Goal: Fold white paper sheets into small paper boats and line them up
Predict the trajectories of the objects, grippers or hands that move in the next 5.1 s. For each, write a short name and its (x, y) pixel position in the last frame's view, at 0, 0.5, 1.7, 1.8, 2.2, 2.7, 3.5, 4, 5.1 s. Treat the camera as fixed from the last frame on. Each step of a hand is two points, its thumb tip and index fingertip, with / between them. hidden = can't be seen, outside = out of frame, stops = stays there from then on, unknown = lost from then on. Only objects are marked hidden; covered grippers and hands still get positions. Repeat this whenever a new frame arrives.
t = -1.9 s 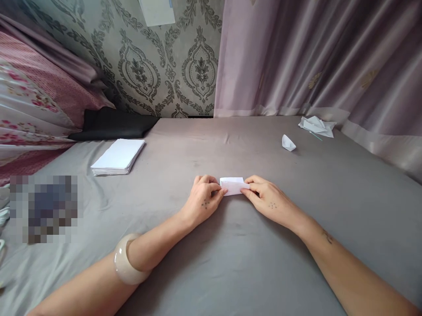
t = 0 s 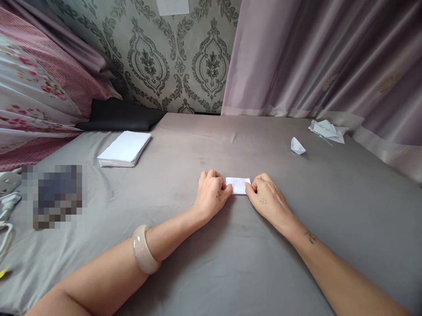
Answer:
left hand: (229, 186)/(224, 195) (229, 186)/(224, 194) (226, 202)/(229, 204) (227, 204)/(228, 207) (226, 206)/(225, 208) (225, 204)/(225, 208) (230, 194)/(230, 193) (228, 193)/(232, 193) (225, 189)/(227, 176)
right hand: (249, 184)/(253, 194) (244, 193)/(231, 186) (240, 199)/(231, 183) (242, 201)/(232, 186) (244, 210)/(233, 193) (256, 203)/(247, 194) (249, 193)/(246, 171) (250, 191)/(241, 189) (253, 197)/(235, 190)

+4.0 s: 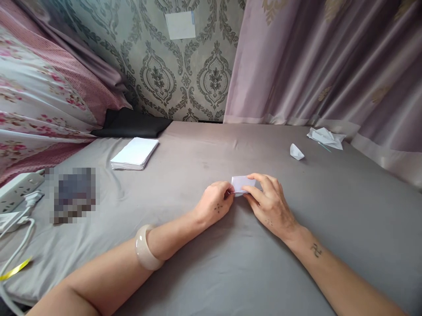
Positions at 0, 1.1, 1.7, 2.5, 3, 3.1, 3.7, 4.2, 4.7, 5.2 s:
white paper being folded: (243, 185) (235, 188) (236, 188) (235, 185) stops
left hand: (230, 195)/(234, 195) (228, 191)/(229, 179) (225, 202)/(235, 199) (230, 194)/(230, 196) (230, 193)/(228, 197) (230, 193)/(228, 197) (231, 192)/(227, 197) (230, 193)/(227, 197) (225, 207)/(231, 207) (228, 213)/(230, 213)
right hand: (251, 192)/(243, 190) (254, 199)/(237, 192) (256, 203)/(240, 193) (247, 192)/(247, 198) (246, 191)/(248, 198) (246, 191)/(249, 198) (245, 191)/(249, 199) (246, 191)/(250, 199) (248, 193)/(242, 193) (238, 209)/(234, 197)

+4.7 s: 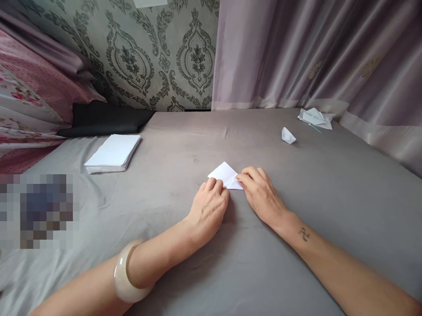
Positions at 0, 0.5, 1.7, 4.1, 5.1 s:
white paper being folded: (226, 176) (227, 176) (228, 180) (234, 180) (233, 179)
left hand: (219, 202)/(225, 200) (222, 207)/(225, 207) (223, 199)/(227, 182) (229, 182)/(226, 189) (225, 181)/(221, 186)
right hand: (242, 184)/(235, 184) (233, 202)/(227, 190) (240, 184)/(231, 185) (259, 194)/(236, 196) (254, 196)/(244, 206)

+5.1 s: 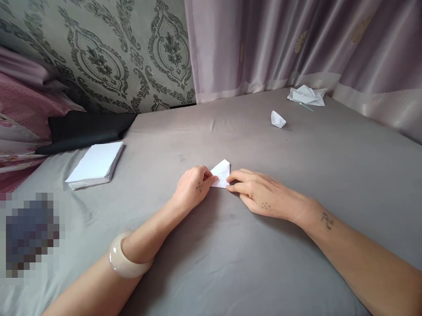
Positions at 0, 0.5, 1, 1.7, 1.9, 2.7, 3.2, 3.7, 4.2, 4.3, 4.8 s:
white paper being folded: (222, 174) (221, 172) (220, 172) (217, 176) (221, 172) (220, 176) (219, 177) (223, 184) stops
left hand: (214, 177)/(211, 183) (215, 176)/(210, 183) (217, 183)/(211, 178) (202, 179)/(198, 169) (219, 187)/(222, 181) (215, 182)/(209, 184) (217, 182)/(213, 172) (221, 187)/(215, 177) (220, 187)/(214, 178) stops
right hand: (244, 189)/(235, 201) (240, 188)/(230, 198) (239, 187)/(230, 195) (240, 187)/(231, 196) (238, 187)/(229, 195) (235, 179)/(226, 182) (229, 176)/(224, 167) (232, 183)/(227, 172) (231, 184)/(228, 176) (232, 184)/(229, 176) (233, 183)/(230, 182)

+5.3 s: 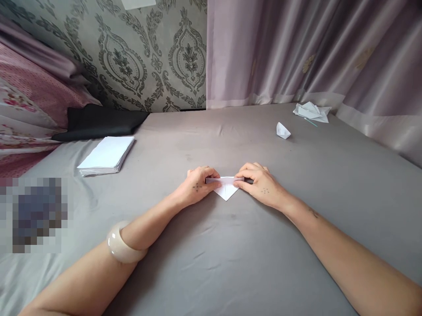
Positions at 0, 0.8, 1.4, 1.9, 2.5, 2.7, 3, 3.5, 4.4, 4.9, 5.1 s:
white paper being folded: (226, 186) (226, 187) (221, 184) (224, 184) (226, 186) (225, 186) (228, 189) (231, 182) (226, 175) stops
left hand: (221, 183)/(219, 184) (215, 183)/(218, 188) (229, 209)/(222, 202) (224, 197)/(217, 201) (216, 181)/(208, 187) (217, 184)/(213, 179) (221, 185)/(215, 186) (227, 179)/(224, 182) (217, 181)/(216, 186) (214, 177)/(210, 182) (215, 176)/(208, 184)
right hand: (236, 182)/(235, 186) (240, 184)/(233, 189) (231, 194)/(225, 185) (232, 194)/(225, 187) (242, 182)/(248, 190) (238, 182)/(234, 176) (236, 185)/(229, 174) (239, 178)/(238, 180) (240, 182)/(237, 186) (240, 176)/(239, 183) (238, 177)/(241, 185)

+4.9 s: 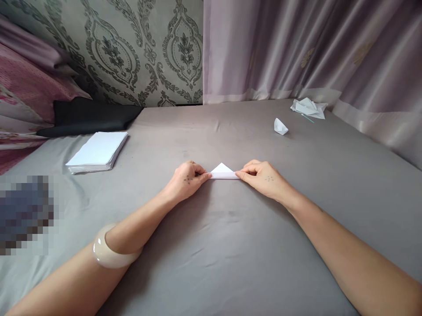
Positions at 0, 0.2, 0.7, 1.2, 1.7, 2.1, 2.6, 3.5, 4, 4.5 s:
white paper being folded: (223, 172) (223, 172) (222, 172) (222, 172) (222, 172) (226, 172) (220, 172) (222, 173) (227, 158) (202, 154)
left hand: (212, 174)/(207, 179) (212, 173)/(205, 180) (210, 172)/(201, 181) (207, 174)/(203, 180) (207, 174)/(203, 178) (213, 178)/(219, 179) (208, 192)/(211, 189) (195, 172)/(208, 160) (215, 172)/(220, 168) (200, 161)/(201, 156)
right hand: (237, 173)/(236, 180) (236, 173)/(238, 181) (236, 173)/(244, 183) (235, 173)/(248, 183) (237, 174)/(246, 180) (240, 174)/(234, 174) (222, 189)/(216, 175) (249, 177)/(242, 175) (249, 168)/(240, 162) (244, 158)/(239, 165)

